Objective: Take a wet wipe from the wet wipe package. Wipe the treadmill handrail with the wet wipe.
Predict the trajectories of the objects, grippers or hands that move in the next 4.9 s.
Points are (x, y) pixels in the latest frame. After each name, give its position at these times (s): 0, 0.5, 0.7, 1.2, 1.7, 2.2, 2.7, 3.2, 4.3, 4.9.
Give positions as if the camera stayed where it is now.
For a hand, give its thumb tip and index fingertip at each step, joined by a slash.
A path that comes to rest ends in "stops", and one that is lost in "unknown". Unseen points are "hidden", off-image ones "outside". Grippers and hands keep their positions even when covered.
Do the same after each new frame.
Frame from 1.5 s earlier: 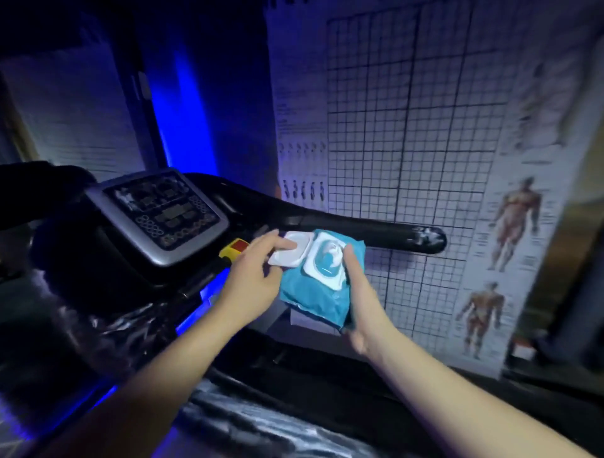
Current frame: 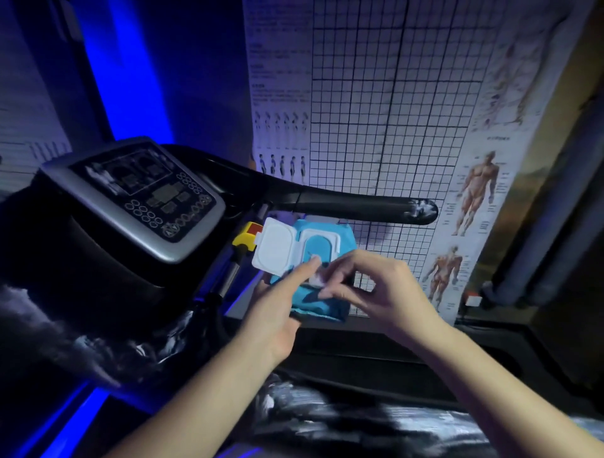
teal wet wipe package: (316, 264) (339, 253) (351, 258) (343, 253) (332, 264) (155, 306) outside outside outside outside
white wet wipe: (318, 278) (364, 231) (398, 217) (462, 195) (387, 267) (252, 272) outside outside (31, 245) outside
left hand: (327, 261)/(312, 260) (350, 248)/(320, 240) (364, 251)/(336, 245) (354, 255)/(326, 243) (319, 270)/(333, 266) (152, 325)/(166, 291) outside outside outside outside
right hand: (321, 293)/(332, 287) (394, 201)/(396, 213) (451, 168)/(446, 181) (526, 155)/(501, 155) (400, 217)/(397, 224) (254, 226)/(228, 222) outside outside (28, 232)/(16, 228) outside

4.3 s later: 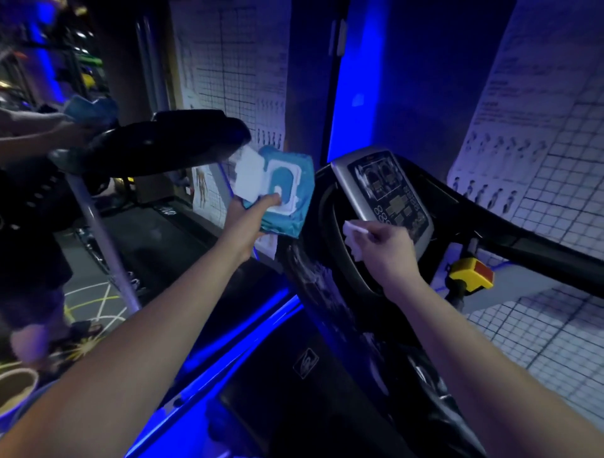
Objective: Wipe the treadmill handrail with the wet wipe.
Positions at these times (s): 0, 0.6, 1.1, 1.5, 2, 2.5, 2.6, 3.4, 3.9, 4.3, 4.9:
teal wet wipe package: (280, 191) (286, 180) (236, 234) (241, 280) (239, 292) (241, 292) (240, 291) (241, 288) (242, 289) (244, 287) (246, 292)
white wet wipe: (355, 238) (317, 248) (292, 227) (291, 226) (296, 233) (302, 247) (300, 251) (302, 250) (303, 249) (305, 264) (330, 275)
left hand: (277, 198)/(268, 190) (281, 186)/(282, 185) (232, 235)/(228, 230) (237, 278)/(237, 277) (235, 291)/(236, 286) (238, 288)/(237, 284) (237, 287)/(236, 283) (238, 283)/(237, 278) (240, 286)/(239, 281) (242, 285)/(242, 280) (243, 290)/(245, 283)
right hand: (358, 227)/(349, 221) (314, 258)/(312, 245) (296, 243)/(285, 240) (292, 234)/(288, 227) (303, 224)/(294, 216) (317, 266)/(290, 262) (313, 270)/(291, 271) (306, 260)/(296, 260) (283, 270)/(289, 261) (285, 299)/(295, 254) (318, 324)/(323, 274)

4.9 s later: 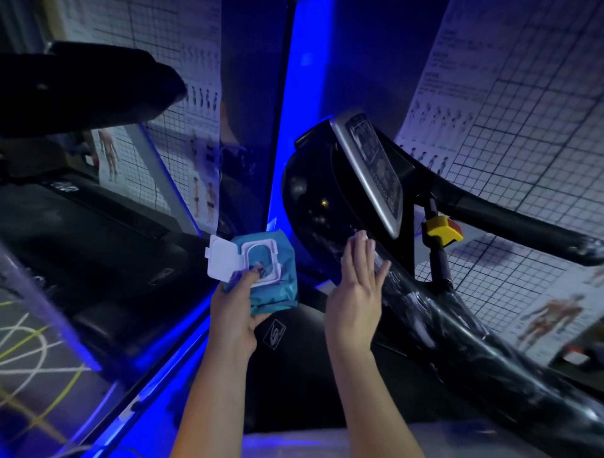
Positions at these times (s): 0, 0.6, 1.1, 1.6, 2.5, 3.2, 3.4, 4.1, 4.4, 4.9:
teal wet wipe package: (263, 270) (271, 278) (267, 277) (266, 281) (277, 284) (277, 287) (269, 286) (282, 286) (271, 287) (276, 292)
white wet wipe: (363, 241) (360, 236) (370, 255) (354, 225) (373, 265) (405, 293) (379, 274) (424, 293) (361, 252) (397, 271)
left hand: (262, 268)/(258, 261) (271, 274)/(265, 269) (266, 275)/(260, 268) (265, 278)/(257, 271) (279, 279)/(269, 272) (276, 283)/(268, 273) (269, 283)/(261, 275) (282, 283)/(274, 274) (270, 283)/(261, 276) (275, 290)/(267, 284)
right hand: (354, 293)/(357, 241) (348, 259)/(343, 220) (380, 265)/(381, 243) (365, 228)/(354, 214) (382, 273)/(381, 253) (409, 302)/(410, 284) (386, 279)/(387, 260) (435, 300)/(427, 283) (367, 261)/(362, 248) (404, 279)/(401, 264)

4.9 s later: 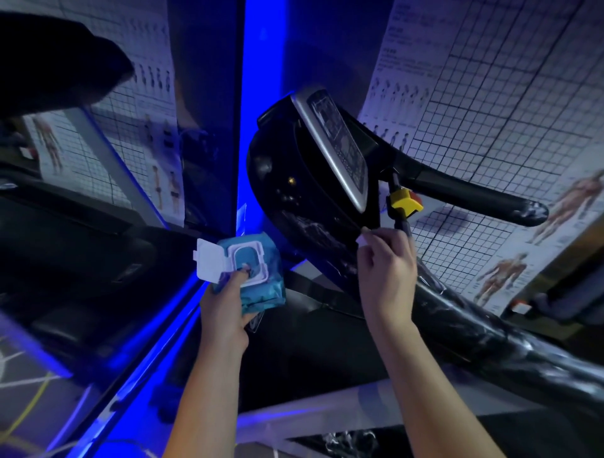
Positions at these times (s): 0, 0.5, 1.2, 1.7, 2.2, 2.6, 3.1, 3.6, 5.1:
teal wet wipe package: (250, 271) (252, 276) (228, 291) (239, 297) (257, 343) (274, 338) (252, 321) (255, 314) (218, 308)
white wet wipe: (363, 239) (370, 241) (267, 213) (302, 227) (309, 252) (329, 250) (341, 222) (370, 271) (320, 271)
left hand: (248, 268)/(240, 264) (252, 272)/(240, 265) (228, 286)/(213, 281) (240, 294)/(223, 289) (262, 348)/(246, 339) (277, 342)/(260, 333) (253, 325)/(239, 311) (257, 313)/(240, 303) (218, 304)/(203, 299)
right hand: (370, 245)/(367, 232) (381, 245)/(369, 241) (274, 218)/(273, 215) (320, 240)/(317, 240) (313, 249)/(307, 250) (333, 251)/(329, 254) (345, 219)/(346, 221) (384, 268)/(383, 276) (326, 266)/(323, 274)

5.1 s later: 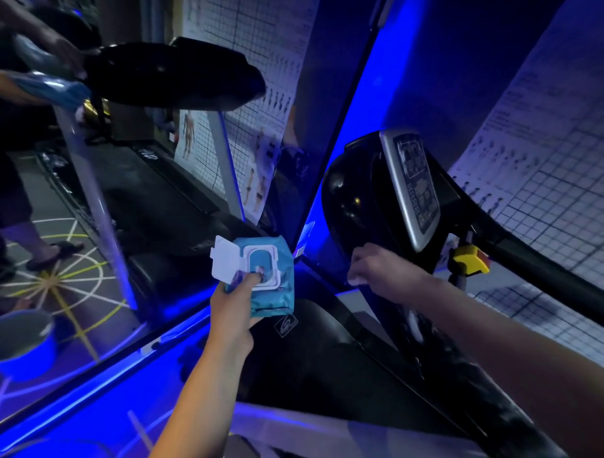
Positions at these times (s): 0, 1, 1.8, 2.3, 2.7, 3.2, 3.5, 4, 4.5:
teal wet wipe package: (262, 275) (277, 295) (282, 291) (283, 280) (292, 288) (288, 287) (285, 282) (283, 269) (292, 276)
white wet wipe: (355, 281) (387, 288) (361, 293) (362, 275) (387, 305) (377, 311) (361, 284) (362, 261) (401, 290)
left hand: (264, 270)/(254, 264) (277, 293)/(268, 283) (281, 290)/(275, 279) (285, 279)/(276, 270) (293, 286)/(285, 276) (287, 286)/(278, 272) (285, 283)/(277, 272) (284, 269)/(274, 258) (293, 275)/(285, 263)
right hand: (361, 279)/(357, 284) (398, 290)/(387, 276) (354, 303)/(345, 290) (358, 279)/(357, 274) (381, 309)/(377, 300) (370, 319)/(368, 317) (351, 293)/(349, 288) (357, 267)/(354, 257) (394, 295)/(392, 286)

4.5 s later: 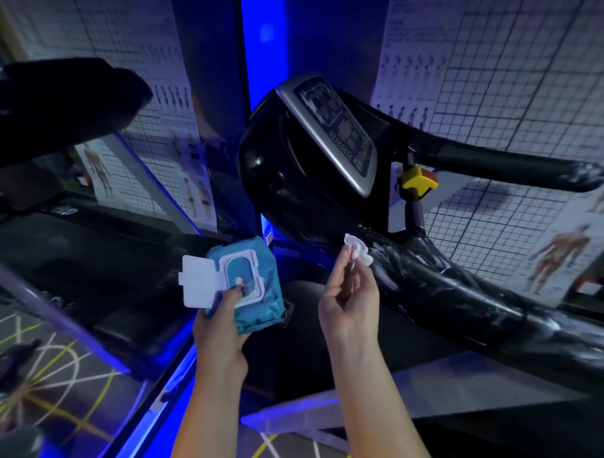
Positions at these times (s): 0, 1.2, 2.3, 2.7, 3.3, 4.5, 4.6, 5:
teal wet wipe package: (244, 284) (272, 283) (233, 290) (253, 286) (245, 298) (271, 297) (272, 298) (270, 311)
white wet wipe: (357, 248) (398, 253) (332, 218) (385, 249) (319, 181) (413, 263) (413, 265) (365, 294)
left hand: (243, 284)/(231, 274) (270, 283)/(255, 271) (232, 289)/(217, 279) (251, 285)/(235, 274) (243, 298)/(227, 288) (269, 297)/(257, 286) (271, 300)/(259, 288) (268, 314)/(250, 298)
right hand: (352, 257)/(348, 248) (399, 245)/(399, 257) (350, 213)/(334, 210) (402, 247)/(391, 241) (321, 178)/(328, 177) (415, 262)/(418, 269) (414, 268)/(413, 271) (358, 308)/(359, 294)

